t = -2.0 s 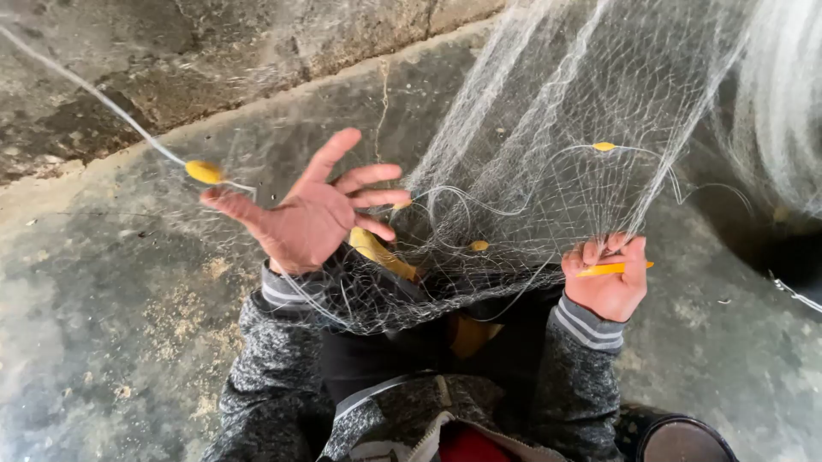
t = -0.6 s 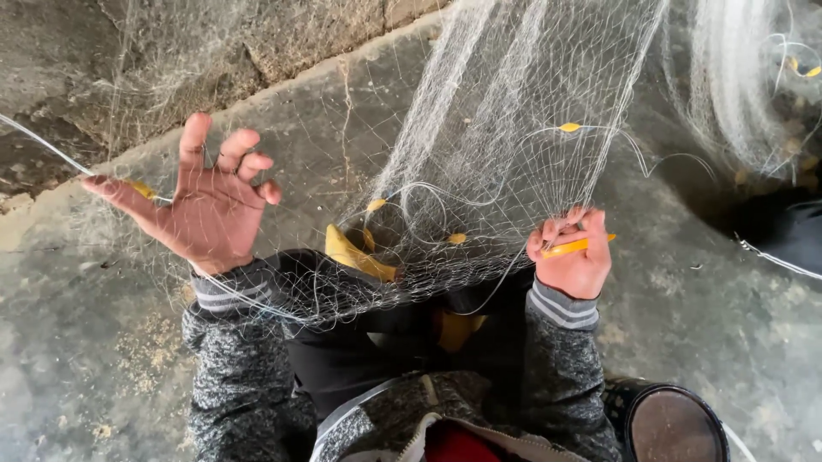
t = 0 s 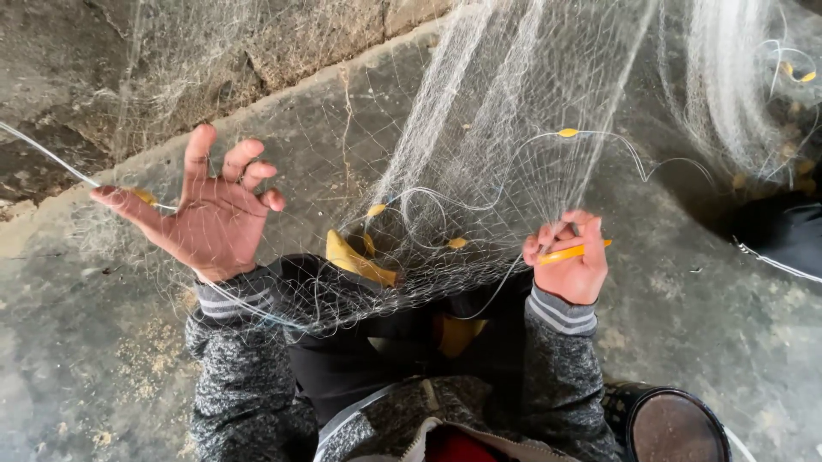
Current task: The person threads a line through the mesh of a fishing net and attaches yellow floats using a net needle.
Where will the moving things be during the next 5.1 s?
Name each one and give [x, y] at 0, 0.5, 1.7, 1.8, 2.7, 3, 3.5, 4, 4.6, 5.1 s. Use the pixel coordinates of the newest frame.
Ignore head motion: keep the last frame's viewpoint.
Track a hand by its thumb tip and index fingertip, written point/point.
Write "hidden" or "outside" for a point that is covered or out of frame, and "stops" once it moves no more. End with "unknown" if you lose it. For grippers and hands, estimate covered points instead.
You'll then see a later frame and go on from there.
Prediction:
white mesh fishing net: [488, 167] [456, 161] [452, 163] [450, 164] [466, 147] [464, 132] [467, 142] [464, 155] [469, 151] [462, 143]
yellow net needle: [572, 253] [503, 259] [581, 246] [576, 254] [458, 237] [410, 198] [514, 220] [536, 233] [528, 235] [483, 254]
white line with yellow floats: [376, 210] [403, 200] [380, 208] [381, 209] [394, 209] [392, 207] [378, 208] [377, 208] [375, 211] [383, 206]
left hand: [109, 203]/[209, 132] [329, 190]/[380, 195] [165, 165]/[298, 101] [171, 157]/[309, 90] [86, 190]/[171, 99] [19, 259]/[97, 145] outside/[5, 171] outside/[13, 207] [22, 239]/[110, 200] [224, 223]/[233, 216]
right hand: [595, 223]/[566, 219] [520, 228]/[482, 208] [611, 219]/[597, 195] [607, 227]/[589, 203] [463, 203]/[450, 188] [405, 158]/[406, 144] [527, 193]/[493, 192] [550, 209]/[520, 202] [540, 210]/[508, 205] [477, 228]/[448, 225]

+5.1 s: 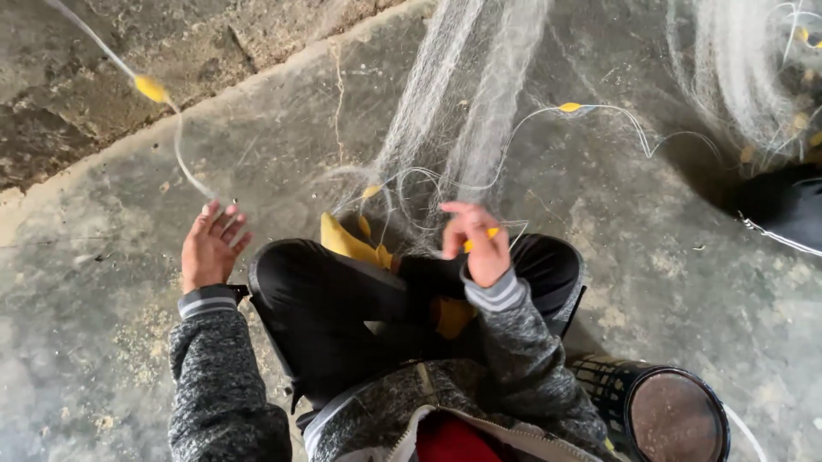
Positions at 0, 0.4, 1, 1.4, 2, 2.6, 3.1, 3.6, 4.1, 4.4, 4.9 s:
white mesh fishing net: [456, 122] [432, 107] [422, 108] [421, 108] [430, 101] [439, 100] [440, 109] [446, 108] [450, 101] [442, 102] [438, 99]
yellow net needle: [479, 240] [382, 261] [450, 193] [455, 195] [555, 189] [608, 216] stops
left hand: [211, 211]/[220, 203] [277, 177]/[297, 164] [317, 170]/[327, 169] [299, 151]/[305, 145] [140, 139]/[143, 151] [83, 116]/[98, 129] [41, 111]/[58, 128] [43, 112]/[65, 136] [64, 119]/[78, 137] [65, 123]/[85, 128] [66, 131]/[80, 129]
right hand: [472, 213]/[443, 209] [358, 247]/[351, 199] [432, 165]/[410, 146] [456, 155]/[420, 150] [553, 170]/[531, 148] [622, 181]/[592, 189] [626, 190]/[592, 192] [628, 190]/[591, 189] [621, 188]/[589, 195] [612, 189]/[581, 191] [611, 189]/[583, 192]

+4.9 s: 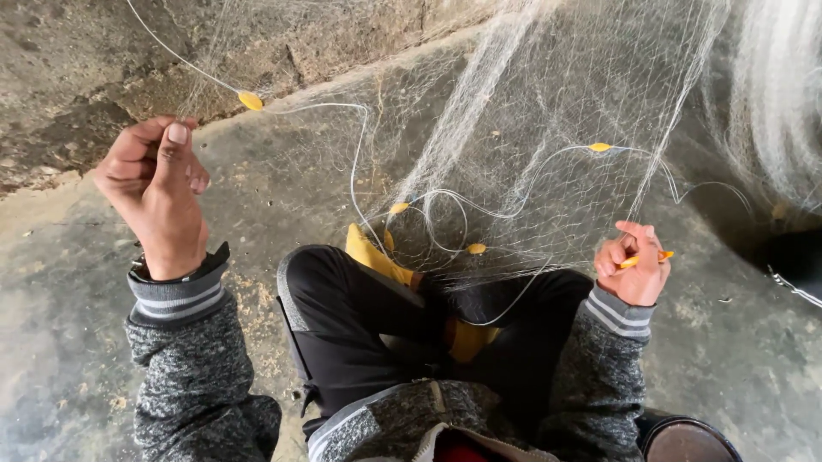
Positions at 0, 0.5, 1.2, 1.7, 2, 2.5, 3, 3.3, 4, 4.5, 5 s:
white mesh fishing net: [495, 128] [490, 126] [503, 117] [529, 108] [548, 104] [522, 113] [527, 117] [525, 117] [512, 117] stops
yellow net needle: [642, 259] [641, 255] [595, 181] [573, 186] [590, 194] [596, 183] [632, 178] [607, 180] [590, 191] [588, 195] [595, 197]
left hand: [174, 125]/[183, 124] [180, 135]/[188, 133] [461, 238]/[474, 226] [480, 110]/[495, 82] [529, 114]/[532, 112] [455, 100]/[446, 107] [415, 90]/[402, 102] [396, 96]/[404, 116] [382, 133]/[389, 131] [362, 164]/[394, 157] [382, 180]/[401, 175]
right hand: [649, 229]/[620, 229] [646, 225]/[619, 226] [554, 155]/[528, 130] [534, 167]/[520, 141] [558, 170]/[545, 141] [580, 144]/[556, 135] [596, 139]/[584, 131] [574, 143]/[558, 142] [553, 156]/[546, 150] [551, 164]/[544, 158] [585, 167]/[572, 137]

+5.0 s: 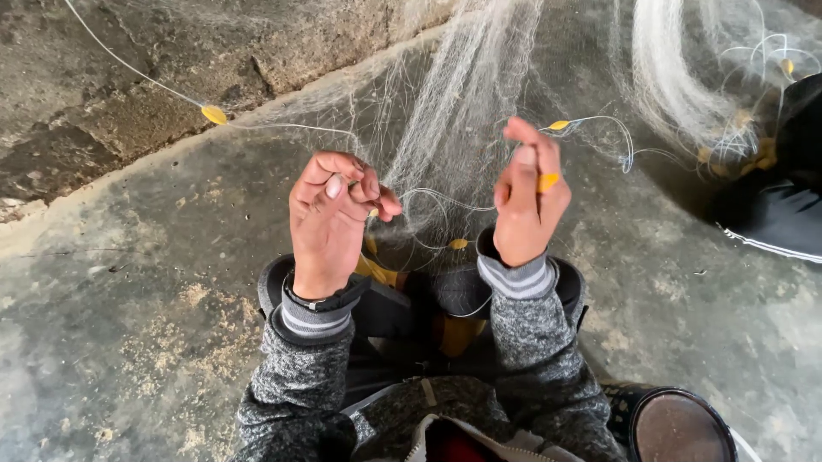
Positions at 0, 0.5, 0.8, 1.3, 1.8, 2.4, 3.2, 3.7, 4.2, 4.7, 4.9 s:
white mesh fishing net: [456, 115] [454, 114] [453, 115] [455, 115] [449, 117] [437, 108] [426, 112] [413, 100] stops
yellow net needle: [546, 182] [471, 350] [497, 370] [545, 406] [520, 387] stops
dark-handled scissors: hidden hidden hidden hidden hidden hidden [624, 236] [403, 216] stops
left hand: [334, 182]/[353, 176] [335, 182]/[349, 180] [341, 184]/[355, 180] [345, 179]/[360, 177] [307, 162]/[318, 165] [278, 146]/[294, 151] [288, 181]/[307, 183] [312, 193]/[327, 196] stops
right hand: [529, 154]/[514, 127] [487, 328]/[444, 301] [457, 452]/[455, 441] [493, 461]/[505, 456] [606, 307]/[601, 294] [595, 286]/[595, 280] [579, 250]/[609, 245] [412, 240]/[404, 205] stops

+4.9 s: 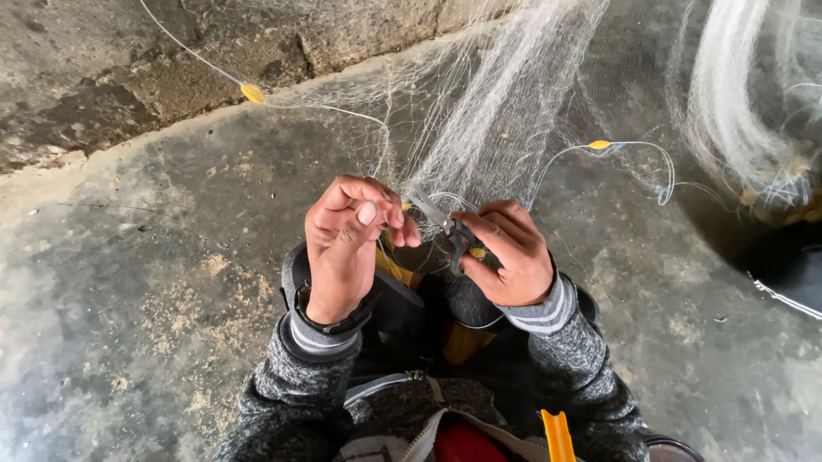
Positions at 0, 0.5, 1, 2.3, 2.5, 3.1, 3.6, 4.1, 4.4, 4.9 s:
white mesh fishing net: [491, 115] [492, 117] [496, 116] [506, 129] [507, 128] [509, 132] [508, 131] [506, 134] stops
dark-handled scissors: [450, 227] [449, 226] [454, 230] [496, 219] [497, 216] [498, 222] [501, 222] [502, 224] [502, 226] [529, 231]
left hand: [370, 206]/[384, 208] [371, 210]/[385, 212] [372, 214]/[387, 212] [430, 225]/[421, 219] [436, 226]/[428, 221] [452, 234]/[438, 223] [454, 241]/[442, 226] [454, 243]/[443, 229] [453, 244]/[441, 231] [425, 240]/[423, 225]
right hand: [459, 256]/[455, 214] [459, 255]/[456, 215] [465, 254]/[462, 222] [514, 260]/[526, 213] [515, 262]/[528, 214] [521, 268]/[534, 218] [543, 252]/[540, 228] [547, 251]/[544, 237] [556, 252]/[543, 236] [553, 263]/[575, 252]

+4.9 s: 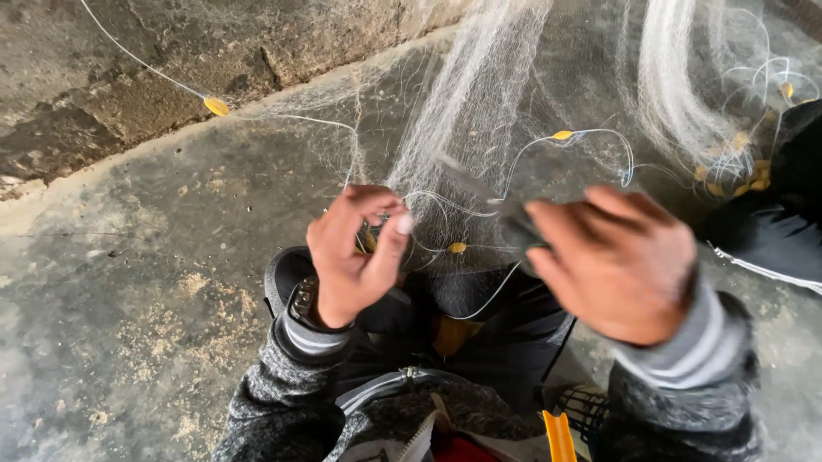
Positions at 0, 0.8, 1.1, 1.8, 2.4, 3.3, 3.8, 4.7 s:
white mesh fishing net: [462, 115] [473, 125] [474, 128] [465, 84] [470, 109] [465, 129] [460, 125] [466, 130]
yellow net needle: [559, 438] [559, 438] [559, 438] [559, 438] [559, 438] [527, 389] [448, 199] [501, 211]
left hand: [401, 218]/[398, 207] [353, 188]/[361, 183] [341, 205]/[361, 190] [388, 231]/[387, 213] [341, 222]/[375, 208] [315, 221]/[358, 215] [309, 218]/[362, 214] [305, 219]/[346, 197]
right hand: [523, 233]/[541, 220] [574, 262]/[601, 253] [569, 267]/[575, 258] [437, 119]/[439, 91] [428, 168]/[414, 153] [502, 347]/[483, 343] [454, 202]/[431, 208] [503, 222]/[484, 219]

